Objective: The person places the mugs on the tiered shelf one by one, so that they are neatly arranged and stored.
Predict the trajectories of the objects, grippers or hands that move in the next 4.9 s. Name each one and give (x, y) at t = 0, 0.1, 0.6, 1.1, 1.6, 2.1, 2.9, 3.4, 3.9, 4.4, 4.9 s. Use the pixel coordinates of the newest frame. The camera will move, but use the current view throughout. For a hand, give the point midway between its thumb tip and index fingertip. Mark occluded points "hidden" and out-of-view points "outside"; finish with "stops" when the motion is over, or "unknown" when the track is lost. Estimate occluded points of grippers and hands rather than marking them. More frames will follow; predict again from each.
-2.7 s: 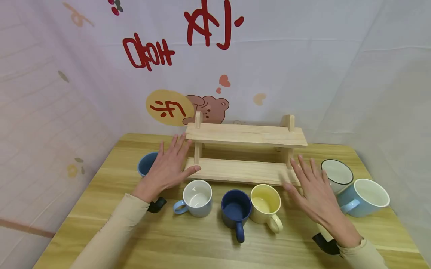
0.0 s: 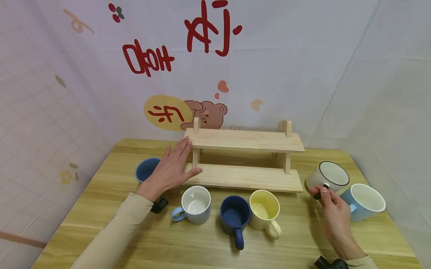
white mug with black rim and handle: (328, 179) (329, 177) (334, 160) (320, 142) (298, 130) (286, 127) (280, 127) stops
right hand: (320, 186) (322, 186) (330, 180) (320, 165) (300, 149) (287, 143) (280, 139) (280, 140) (289, 150) (292, 177) (289, 217)

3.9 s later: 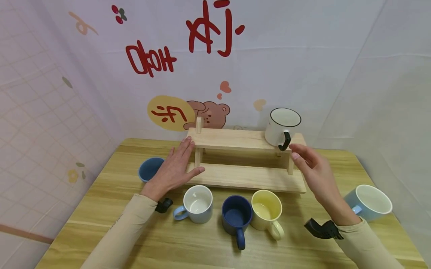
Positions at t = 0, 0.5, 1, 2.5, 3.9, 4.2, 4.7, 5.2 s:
yellow mug: (266, 209) (266, 209) (266, 209) (266, 208) (268, 182) (266, 175) (263, 158) (260, 141)
right hand: (292, 151) (294, 178) (291, 219) (283, 231) (284, 208) (280, 200) (273, 184) (264, 165)

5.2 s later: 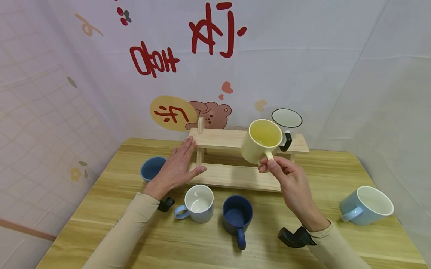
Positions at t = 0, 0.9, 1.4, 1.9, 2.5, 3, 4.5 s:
yellow mug: (261, 141) (252, 127) stops
right hand: (265, 165) (250, 144) (248, 139) (249, 136) (248, 136) (248, 137) (262, 189)

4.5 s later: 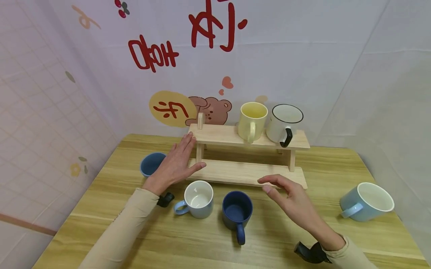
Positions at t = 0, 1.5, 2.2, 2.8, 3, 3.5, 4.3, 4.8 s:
dark navy mug: (237, 210) (237, 210) (237, 210) (237, 203) (238, 196) (234, 176) (226, 150) (222, 138)
right hand: (262, 185) (248, 244) (238, 246) (245, 234) (245, 226) (240, 207) (228, 179) (223, 164)

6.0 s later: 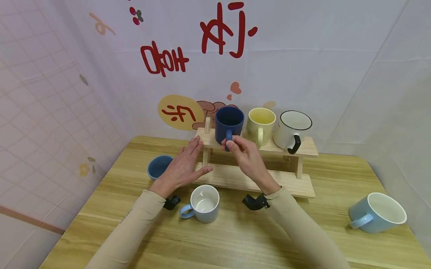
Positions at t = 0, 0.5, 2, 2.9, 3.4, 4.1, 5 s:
small light blue mug with white interior: (205, 204) (205, 204) (205, 204) (205, 204) (205, 204) (206, 204) (211, 181)
left hand: (206, 155) (206, 156) (202, 160) (182, 200) (181, 212) (186, 217) (199, 204)
right hand: (225, 144) (222, 141) (235, 153) (314, 158) (315, 151) (310, 152) (311, 153)

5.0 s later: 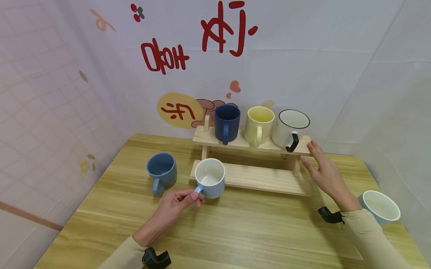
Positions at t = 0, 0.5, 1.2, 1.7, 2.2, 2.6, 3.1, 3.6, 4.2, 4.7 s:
small light blue mug with white interior: (210, 178) (212, 168) (214, 163) stops
left hand: (199, 201) (207, 190) (214, 181) (216, 178) (213, 177) (200, 177) (177, 176) (146, 179) (145, 185) (158, 186)

